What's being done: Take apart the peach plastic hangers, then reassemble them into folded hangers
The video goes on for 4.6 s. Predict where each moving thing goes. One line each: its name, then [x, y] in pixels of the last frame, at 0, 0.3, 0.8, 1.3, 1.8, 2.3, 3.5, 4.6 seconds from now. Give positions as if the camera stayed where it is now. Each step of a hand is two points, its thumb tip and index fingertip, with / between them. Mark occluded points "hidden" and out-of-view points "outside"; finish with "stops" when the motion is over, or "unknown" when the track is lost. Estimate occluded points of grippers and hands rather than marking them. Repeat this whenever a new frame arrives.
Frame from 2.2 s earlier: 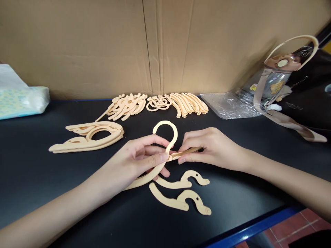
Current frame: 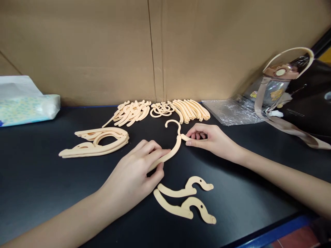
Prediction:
peach folding hanger: [179, 138] [182, 139] [182, 137] [179, 135] [182, 136] [176, 144] [176, 148] [182, 149]
peach notched hanger end piece: [188, 188] [188, 188] [188, 188] [185, 182] [183, 174] [138, 160] [143, 168] [151, 150]
left hand: [160, 162]/[171, 160] [157, 165]/[174, 158] [157, 162]/[173, 155] [156, 152]/[162, 166] [180, 179]/[178, 167] [131, 160]/[125, 177] [148, 169]/[136, 179] [142, 169]/[159, 171]
right hand: [185, 142]/[186, 140] [189, 142]/[182, 140] [190, 140]/[182, 135] [205, 180]/[208, 179] [181, 167]/[189, 175] [171, 152]/[168, 151] [167, 161]/[170, 159] [172, 135]/[173, 145]

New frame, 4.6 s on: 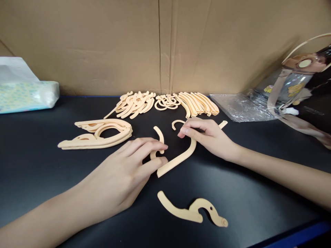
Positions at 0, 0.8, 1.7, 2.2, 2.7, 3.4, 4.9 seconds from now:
peach folding hanger: [191, 145] [180, 144] [183, 168] [171, 169] [168, 169] [155, 177] [143, 157]
peach notched hanger end piece: [157, 144] hidden [157, 142] [161, 134] [160, 134] hidden [147, 123]
peach notched hanger end piece: [193, 211] [193, 211] [193, 211] [193, 211] [218, 171] [216, 133] [216, 163]
left hand: [147, 165]/[164, 167] [147, 162]/[164, 159] [148, 158]/[166, 151] [156, 162]/[165, 147] [161, 161]/[159, 155] [155, 144]/[159, 151] [186, 167]/[191, 168]
right hand: [180, 129]/[180, 140] [180, 129]/[179, 138] [180, 158]/[180, 161] [191, 228]/[191, 202] [232, 166]/[226, 179] [211, 140]/[215, 141] [205, 169]/[203, 174]

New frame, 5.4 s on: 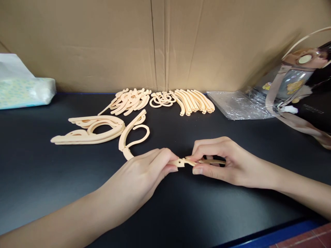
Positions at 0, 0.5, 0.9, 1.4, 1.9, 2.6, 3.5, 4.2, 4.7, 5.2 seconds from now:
peach folding hanger: [129, 153] [131, 152] [139, 143] [164, 156] [165, 148] [187, 162] [184, 156] [182, 157] [95, 114] [91, 122]
peach notched hanger end piece: [137, 121] [137, 121] [140, 117] [150, 118] [154, 119] [184, 144] hidden hidden hidden hidden
peach notched hanger end piece: [204, 161] [204, 165] [204, 168] [188, 154] [199, 151] [172, 155] [170, 165] [169, 166] hidden hidden
left hand: [173, 165]/[175, 168] [176, 169]/[179, 172] [179, 171]/[179, 166] [166, 150]/[163, 135] [157, 145]/[166, 131] [167, 163]/[177, 137] [176, 169]/[177, 136] [174, 168]/[175, 132] [86, 125]/[90, 102] [75, 129]/[77, 107]
right hand: [193, 171]/[189, 171] [193, 180]/[191, 176] [198, 176]/[196, 174] [209, 157]/[197, 175] [204, 159]/[181, 149] [194, 150]/[185, 143] [191, 154]/[177, 153] [193, 157]/[176, 151] [193, 149]/[181, 150] [193, 151]/[182, 154]

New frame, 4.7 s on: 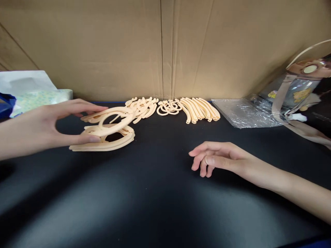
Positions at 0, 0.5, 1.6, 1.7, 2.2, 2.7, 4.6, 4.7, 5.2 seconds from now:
peach folding hanger: [110, 123] [104, 129] [106, 134] [106, 134] [106, 134] [106, 135] [105, 134] [104, 133] [101, 133]
left hand: [104, 135]/[105, 112] [91, 137]/[92, 115] [97, 146]/[102, 112] [98, 146]/[102, 112] [102, 143]/[103, 114] [99, 145]/[102, 113] [102, 144]/[103, 114] [99, 147]/[103, 113] [104, 126]/[103, 109]
right hand: [202, 159]/[189, 159] [202, 160]/[191, 163] [200, 164]/[191, 166] [201, 164]/[190, 166] [202, 164]/[191, 166] stops

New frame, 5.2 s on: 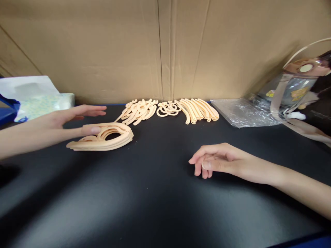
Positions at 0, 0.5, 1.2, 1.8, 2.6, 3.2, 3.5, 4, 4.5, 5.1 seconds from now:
peach notched hanger end piece: [123, 115] [121, 113] [165, 154] [176, 162] [176, 167] [176, 165] [176, 166] [176, 165] [173, 168] [172, 161]
peach notched hanger end piece: hidden hidden hidden hidden [148, 107] [145, 108] [143, 106] [156, 96] [173, 160] [174, 154]
left hand: [105, 127]/[104, 111] [124, 114]/[122, 112] [158, 160]/[162, 162] [164, 171]/[175, 171] [166, 177]/[171, 180] [165, 175]/[173, 177] [165, 177]/[172, 179] [164, 173]/[172, 177] [167, 171]/[171, 154] [161, 164]/[170, 164]
right hand: [201, 164]/[192, 168] [200, 165]/[191, 167] [200, 150]/[194, 154] [194, 138]/[188, 141] [150, 101]/[149, 101] [149, 104]/[149, 103] [150, 99]/[151, 100] [166, 87]/[166, 89] [186, 148]/[189, 151] [172, 108]/[173, 110]

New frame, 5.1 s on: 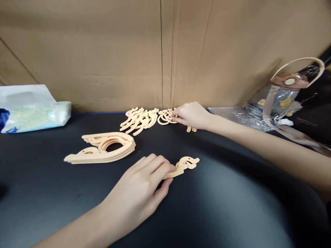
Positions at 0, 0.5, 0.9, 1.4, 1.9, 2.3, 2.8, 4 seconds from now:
peach hanger hook: [171, 116] [172, 116] [169, 115] [171, 128] [176, 162] [180, 165] stops
pair of curved peach hanger arms: hidden hidden hidden hidden [200, 116] [200, 116] [198, 116] [184, 107]
left hand: [167, 175]/[177, 175] [168, 175]/[176, 177] [168, 174]/[177, 175] [168, 175]/[176, 177] [166, 173]/[180, 165] [166, 175]/[182, 171] [166, 174]/[181, 171] [168, 175]/[180, 174]
right hand: [174, 116]/[175, 118] [175, 114]/[177, 117] [173, 111]/[174, 111] [182, 129]/[185, 133] [185, 165]/[189, 168] [203, 113]/[205, 120] [195, 113]/[195, 110] [184, 111]/[186, 101]

